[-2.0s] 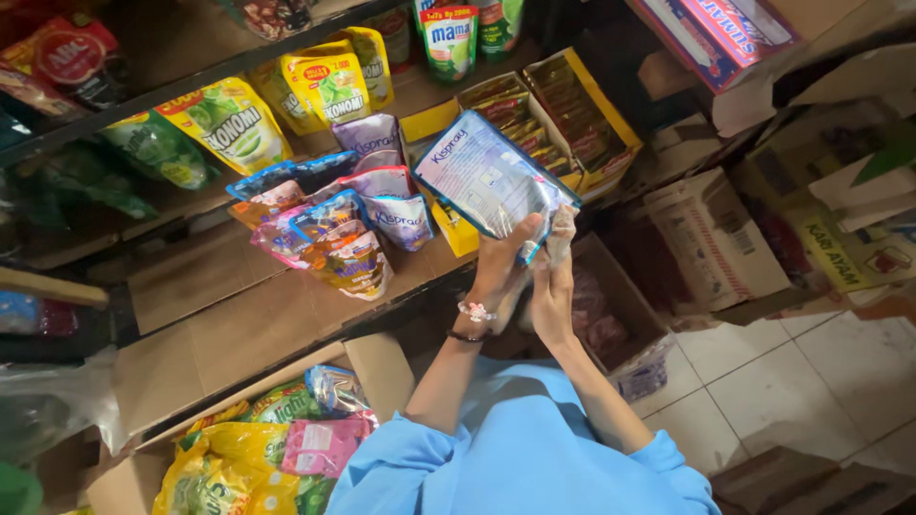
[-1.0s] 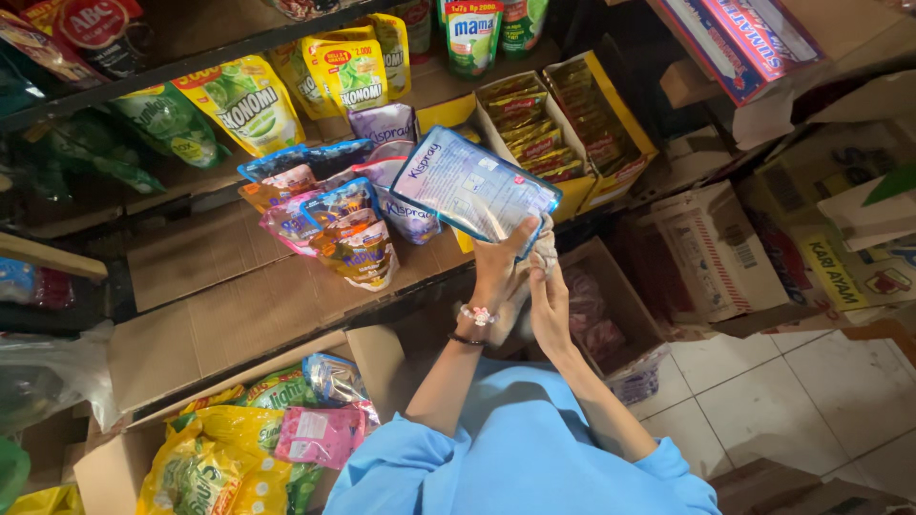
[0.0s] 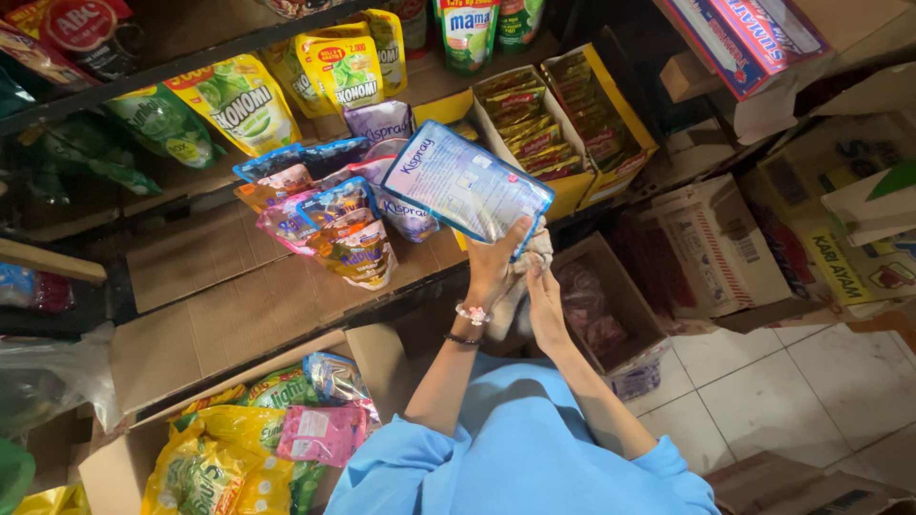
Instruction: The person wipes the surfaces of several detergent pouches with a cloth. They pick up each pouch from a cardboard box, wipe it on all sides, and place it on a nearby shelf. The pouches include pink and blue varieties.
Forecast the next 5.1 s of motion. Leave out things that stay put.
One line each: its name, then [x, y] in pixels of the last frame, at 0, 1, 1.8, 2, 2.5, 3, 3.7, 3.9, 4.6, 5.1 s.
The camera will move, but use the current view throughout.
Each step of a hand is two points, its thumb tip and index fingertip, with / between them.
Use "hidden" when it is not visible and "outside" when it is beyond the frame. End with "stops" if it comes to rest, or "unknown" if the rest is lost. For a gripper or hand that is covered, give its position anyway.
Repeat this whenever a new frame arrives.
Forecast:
blue and lavender Kispray pouch: [467, 186] [474, 194] [449, 202] [435, 205] [436, 214] [465, 217] [473, 233] [471, 227] [491, 226] [486, 227]
beige wiping cloth: [521, 273] [529, 281] [510, 286] [506, 289] [509, 291] [517, 300] [503, 319] [505, 316] [489, 325] [492, 324]
left hand: [526, 223]/[509, 203] [536, 246]/[517, 220] [512, 245]/[487, 224] [503, 243]/[476, 227] [474, 242]/[465, 229] [496, 258]/[456, 235] [462, 238]/[439, 216] [455, 231]/[434, 212] [471, 232]/[456, 221] [464, 235]/[455, 217]
right hand: [535, 267]/[519, 254] [552, 261]/[534, 243] [521, 282]/[502, 272] [505, 289]/[490, 292] [505, 284]/[498, 281] [540, 262]/[524, 252] [543, 263]/[506, 264] [541, 265]/[503, 261] [510, 284]/[489, 275] [507, 282]/[498, 265]

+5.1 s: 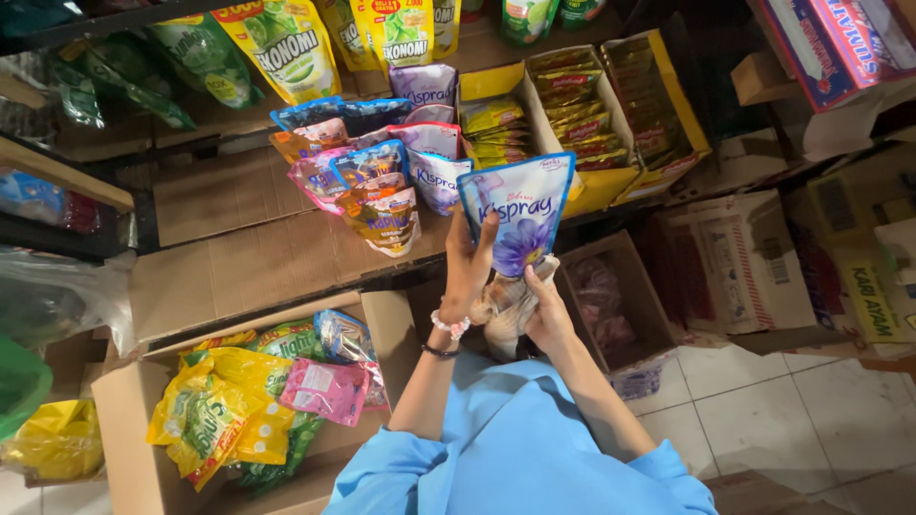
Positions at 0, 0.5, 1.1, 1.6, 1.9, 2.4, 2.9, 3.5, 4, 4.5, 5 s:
blue and lavender Kispray pouch: [518, 210] [502, 225] [490, 250] [480, 245] [467, 222] [459, 212] [457, 212] [451, 206] stops
beige wiping cloth: [508, 309] [497, 312] [489, 317] [475, 321] [471, 322] [471, 321] [472, 319] [463, 307] [447, 302] [362, 309] [392, 356]
left hand: [496, 215]/[489, 196] [465, 301]/[478, 219] [461, 235]/[461, 222] [467, 223]/[471, 214] [456, 205]/[462, 202] [444, 192]/[452, 188] [436, 193]/[447, 191] [466, 240]/[467, 220] [427, 282]/[430, 270] [334, 335]/[333, 324] [368, 391]/[366, 388]
right hand: [529, 269]/[522, 250] [521, 279]/[512, 259] [508, 287]/[504, 272] [484, 299]/[475, 292] [475, 307]/[473, 295] [474, 306]/[473, 295] [477, 305]/[473, 295] [475, 282]/[463, 278] [493, 347]/[451, 299] [390, 346]/[359, 302] [381, 357]/[379, 353]

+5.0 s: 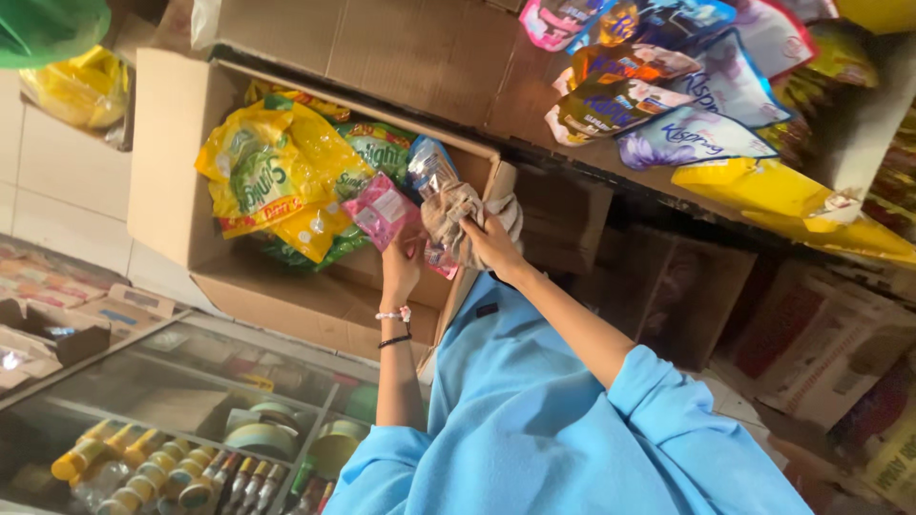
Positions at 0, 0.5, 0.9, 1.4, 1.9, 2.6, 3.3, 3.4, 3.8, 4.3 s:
beige wiping cloth: [469, 225] [479, 217] [481, 215] [481, 212] [480, 210] [463, 225] [489, 249] [493, 255] [506, 282] [515, 283]
pink Rapika pouch: [442, 260] hidden hidden hidden hidden [436, 280] [417, 279] [424, 258] [466, 199] [477, 211]
left hand: [424, 237]/[421, 231] [463, 265]/[455, 248] [478, 233]/[468, 198] [474, 230]/[468, 206] [462, 252]/[461, 238] [427, 252]/[418, 234] [388, 244]/[402, 206] [394, 241]/[414, 207] [399, 235]/[453, 221] [424, 194]/[457, 180]
right hand: [461, 219]/[457, 212] [468, 215]/[462, 203] [473, 208]/[469, 197] [471, 200]/[463, 185] [467, 200]/[459, 185] [444, 248]/[434, 220] [472, 272]/[459, 242] [476, 272]/[467, 240] [502, 233]/[495, 208] [514, 243]/[505, 220]

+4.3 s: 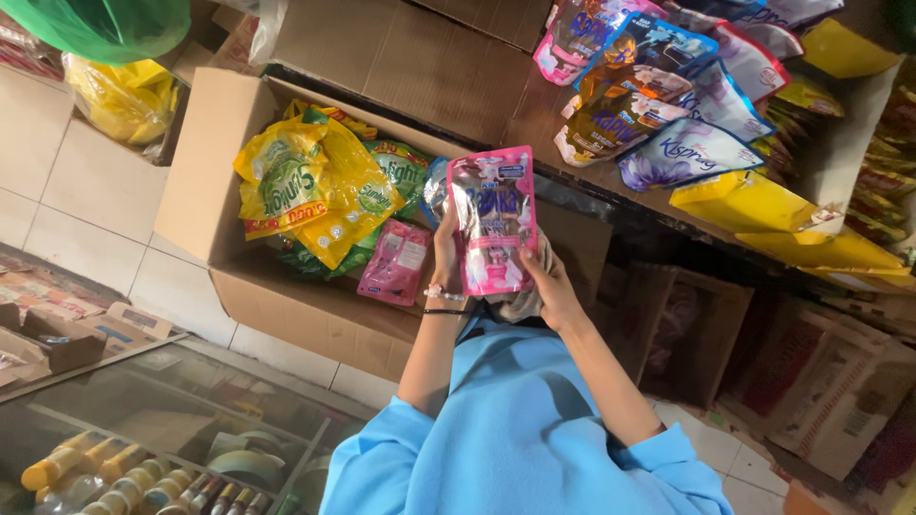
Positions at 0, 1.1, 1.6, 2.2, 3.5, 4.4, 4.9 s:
beige wiping cloth: [527, 293] [500, 178] [492, 191] [497, 220] [494, 232] [493, 207] [496, 256]
left hand: [445, 202]/[475, 192] [461, 197]/[482, 190] [444, 202]/[472, 190] [442, 198]/[486, 195] [438, 191]/[497, 190] [448, 201]/[475, 190] [448, 207]/[492, 203]
right hand: [528, 252]/[518, 234] [481, 191]/[490, 164] [466, 212]/[470, 191] [479, 259]/[483, 230] [477, 266]/[480, 238] [478, 242]/[484, 213] [479, 294]/[482, 260]

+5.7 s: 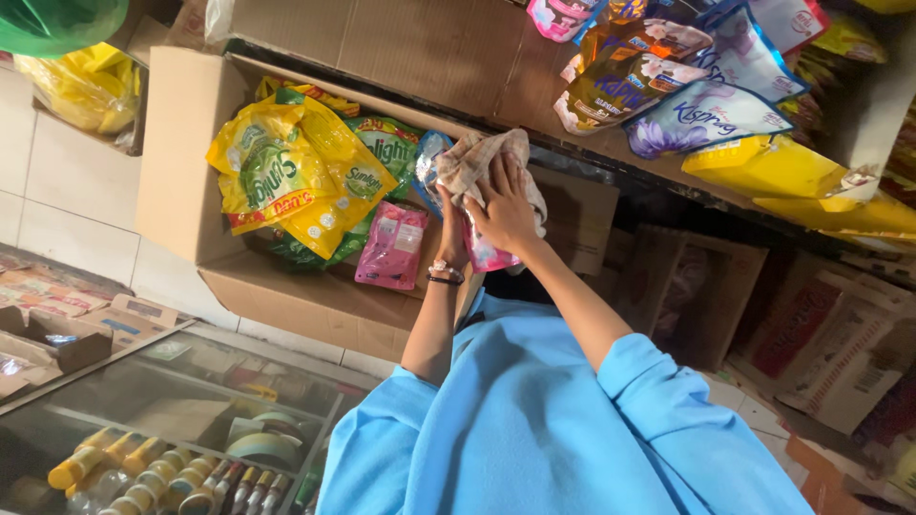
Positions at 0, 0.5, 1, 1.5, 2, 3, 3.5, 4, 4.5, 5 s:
beige wiping cloth: [488, 175] [490, 168] [483, 188] [484, 163] [487, 167] [491, 237] [485, 212] [485, 182] [493, 167] [498, 171]
pink Rapika pouch: [488, 215] [489, 213] [485, 200] [489, 212] [488, 210] [489, 193] [485, 185] [482, 203] stops
left hand: [439, 178]/[470, 162] [432, 179]/[464, 160] [448, 184]/[473, 172] [451, 178]/[474, 163] [453, 180]/[473, 163] [450, 184]/[483, 176] [443, 177]/[476, 164] [446, 183]/[471, 170] [446, 176]/[473, 160] [454, 176]/[482, 165]
right hand: [466, 198]/[473, 165] [471, 198]/[477, 165] [473, 225]/[475, 192] [467, 188]/[471, 156] [474, 205]/[478, 172] [478, 285]/[478, 245] [473, 255]/[475, 222] [470, 211]/[470, 181] [475, 187]/[486, 153] [477, 194]/[493, 162]

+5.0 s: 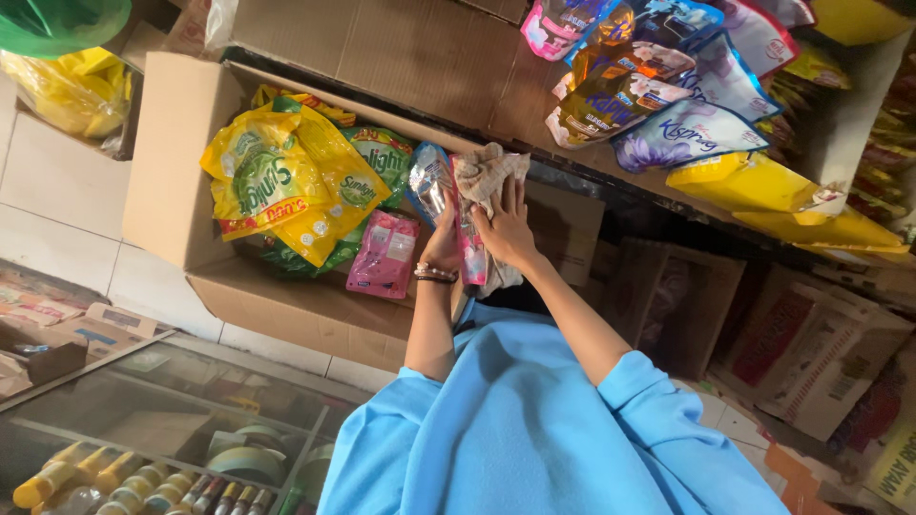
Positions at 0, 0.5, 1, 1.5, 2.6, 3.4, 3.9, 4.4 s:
beige wiping cloth: [491, 183] [489, 191] [477, 184] [480, 196] [489, 243] [497, 160] [481, 178] [482, 169]
pink Rapika pouch: [477, 219] [479, 222] [478, 221] [482, 214] [488, 199] [478, 216] [484, 226] [488, 223]
right hand: [470, 204]/[486, 174] [461, 220]/[485, 194] [454, 220]/[460, 178] [460, 236]/[468, 197] [477, 274]/[483, 242] [484, 179]/[492, 150] [456, 205]/[459, 179] [439, 178]/[451, 164]

